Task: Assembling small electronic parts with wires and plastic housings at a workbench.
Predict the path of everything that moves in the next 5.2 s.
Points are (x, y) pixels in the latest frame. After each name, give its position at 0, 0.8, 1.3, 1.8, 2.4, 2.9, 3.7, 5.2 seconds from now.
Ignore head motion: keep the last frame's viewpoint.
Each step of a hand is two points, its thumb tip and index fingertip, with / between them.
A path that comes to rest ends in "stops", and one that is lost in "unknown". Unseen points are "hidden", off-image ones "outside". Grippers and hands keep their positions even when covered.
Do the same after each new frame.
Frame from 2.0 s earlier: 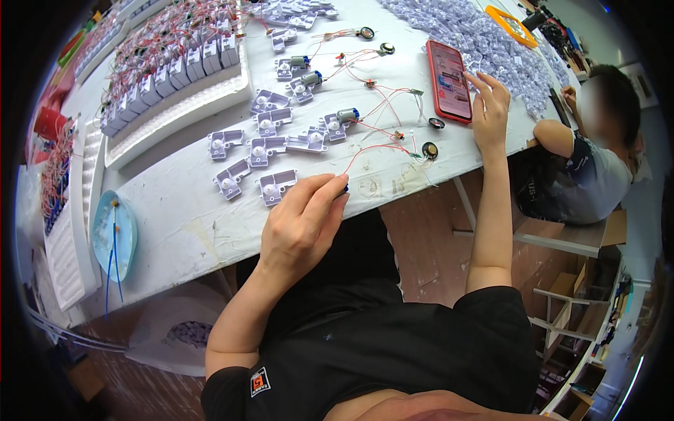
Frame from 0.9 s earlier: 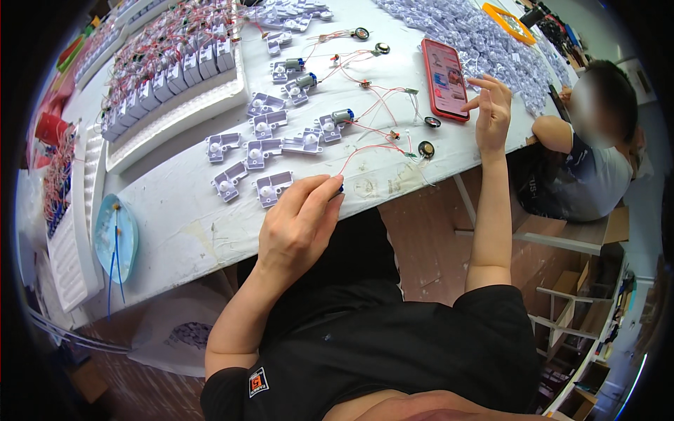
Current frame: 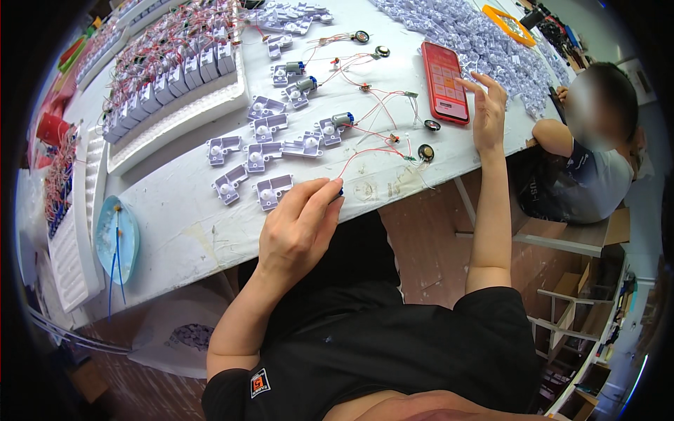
small blue-capped motor with wires and speaker: (337, 194) (328, 188) (320, 180) (321, 178) (320, 179) (336, 197) (352, 154) (367, 135)
left hand: (331, 200)/(336, 182) (331, 196)/(331, 173) (319, 191)/(308, 160) (315, 190)/(311, 169) (311, 188)/(312, 175) (325, 196)/(324, 188) (307, 157)/(311, 125) (355, 169)/(336, 152)
right hand: (477, 90)/(460, 79) (484, 111)/(471, 94) (338, 186)/(325, 168) (335, 181)/(322, 168) (339, 183)/(322, 169) (346, 205)/(333, 186) (358, 164)/(363, 144) (372, 147)/(379, 129)

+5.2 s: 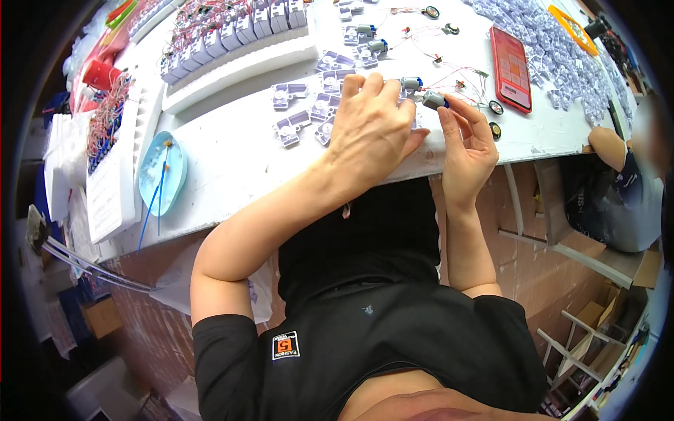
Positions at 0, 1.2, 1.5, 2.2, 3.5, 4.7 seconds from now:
small blue-capped motor with wires and speaker: (434, 100) (394, 122) (394, 123) (394, 78) (397, 71) (397, 71)
pale lavender plastic housing: hidden (378, 130) (379, 129) (383, 87) (385, 81) (385, 81)
left hand: (418, 133)/(401, 113) (379, 146)/(388, 110) (380, 146)/(387, 110) (319, 164)/(325, 139) (239, 159)/(229, 138) (219, 160)/(210, 144)
right hand: (437, 113)/(446, 98) (407, 134)/(405, 116) (409, 130)/(410, 121) (407, 79)/(407, 72) (546, 98)/(532, 72) (548, 96)/(538, 73)

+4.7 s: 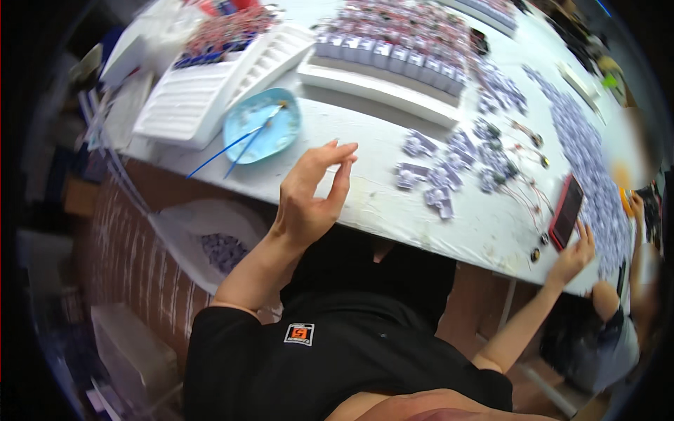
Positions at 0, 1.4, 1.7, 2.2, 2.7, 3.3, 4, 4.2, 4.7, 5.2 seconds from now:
small blue-capped motor with wires and speaker: hidden hidden (206, 54) (218, 58) (202, 54) (255, 58) (460, 226) (445, 208) (448, 200) (461, 207)
left hand: (339, 159)/(345, 141) (207, 47)/(198, 49) (215, 52)/(203, 53) (225, 60)/(216, 65) (209, 45)/(205, 49) (263, 29)/(270, 34) (476, 244)/(476, 225) (455, 223)/(458, 198) (447, 211)/(451, 181) (456, 220)/(465, 193)
right hand: (580, 241)/(582, 221) (579, 232)/(581, 218) (578, 231)/(582, 219) (578, 232)/(581, 219) (577, 230)/(581, 218) (586, 245)/(591, 235) (498, 232)/(500, 214) (517, 229)/(528, 215) (470, 216)/(473, 197) (457, 214)/(464, 189)

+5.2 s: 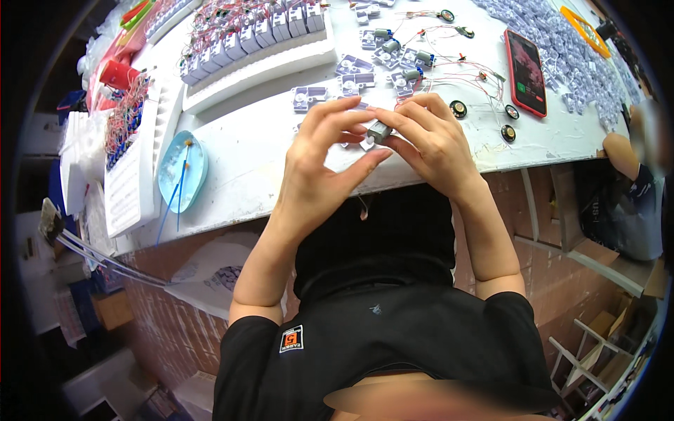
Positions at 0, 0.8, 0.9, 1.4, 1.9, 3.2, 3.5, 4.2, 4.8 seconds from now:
small blue-capped motor with wires and speaker: (379, 131) (374, 125) (374, 126) (370, 129) (399, 102) (401, 105) (369, 130) (373, 135) (350, 77)
pale lavender plastic housing: (356, 83) (356, 83) (356, 83) (356, 83) (353, 82) (363, 120) (361, 144) (361, 142) (336, 87)
pale lavender plastic housing: (354, 65) (354, 65) (354, 65) (354, 65) (357, 64) (307, 96) stops
left hand: (379, 148)/(369, 115) (371, 143)/(367, 116) (369, 143)/(367, 117) (361, 141)/(364, 119) (358, 89)/(357, 69) (370, 168)/(365, 120) (369, 194)/(368, 148) (372, 193)/(369, 154) (345, 194)/(339, 160)
right hand: (387, 139)/(371, 110) (392, 131)/(381, 113) (392, 131)/(381, 115) (388, 135)/(376, 111) (406, 116)/(408, 91) (408, 116)/(412, 96) (382, 138)/(381, 124) (388, 143)/(388, 135) (363, 78)/(366, 74)

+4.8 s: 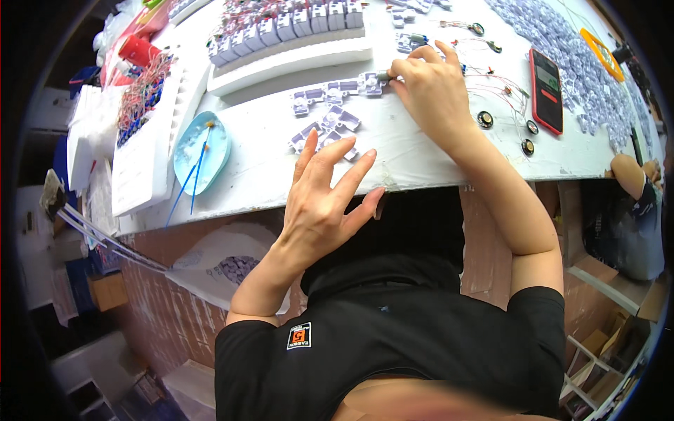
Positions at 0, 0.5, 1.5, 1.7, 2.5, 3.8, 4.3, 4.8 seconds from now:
small blue-capped motor with wires and speaker: hidden hidden hidden hidden (135, 116) (344, 120) (346, 111) (352, 110)
left hand: (371, 190)/(372, 155) (148, 140)/(140, 129) (137, 118)/(132, 124) (144, 115)/(137, 121) (142, 113)/(141, 123) (355, 135)/(345, 103) (349, 124)/(341, 106) (350, 131)/(341, 100)
right hand: (395, 79)/(399, 76) (417, 88)/(408, 70) (416, 138)/(403, 128) (414, 139)/(402, 129) (414, 140)/(403, 130) (403, 116)/(400, 101) (370, 114)/(369, 98) (367, 113)/(358, 103)

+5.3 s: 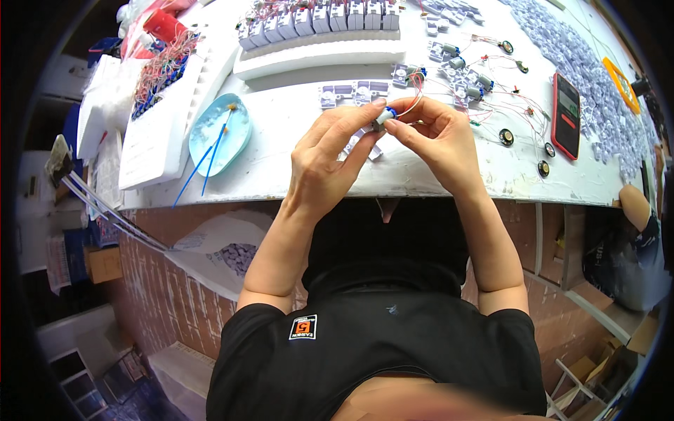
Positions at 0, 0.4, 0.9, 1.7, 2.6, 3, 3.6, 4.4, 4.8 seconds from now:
small blue-capped motor with wires and speaker: (383, 118) (384, 134) (378, 120) (371, 86) (366, 95) stops
pale lavender plastic housing: (370, 91) (370, 91) (370, 91) (358, 91) (355, 99) stops
left hand: (371, 133)/(377, 101) (372, 148)/(373, 112) (370, 135)/(370, 97) (360, 104)/(355, 83) (362, 107)/(359, 88) (355, 95)/(350, 79) (142, 110)/(139, 108) (152, 97)/(143, 100) (162, 98)/(151, 99)
right hand: (387, 124)/(386, 109) (403, 136)/(391, 122) (396, 128)/(389, 100) (382, 93)/(380, 77) (381, 99)/(382, 90) (386, 97)/(384, 88) (378, 115)/(381, 107) stops

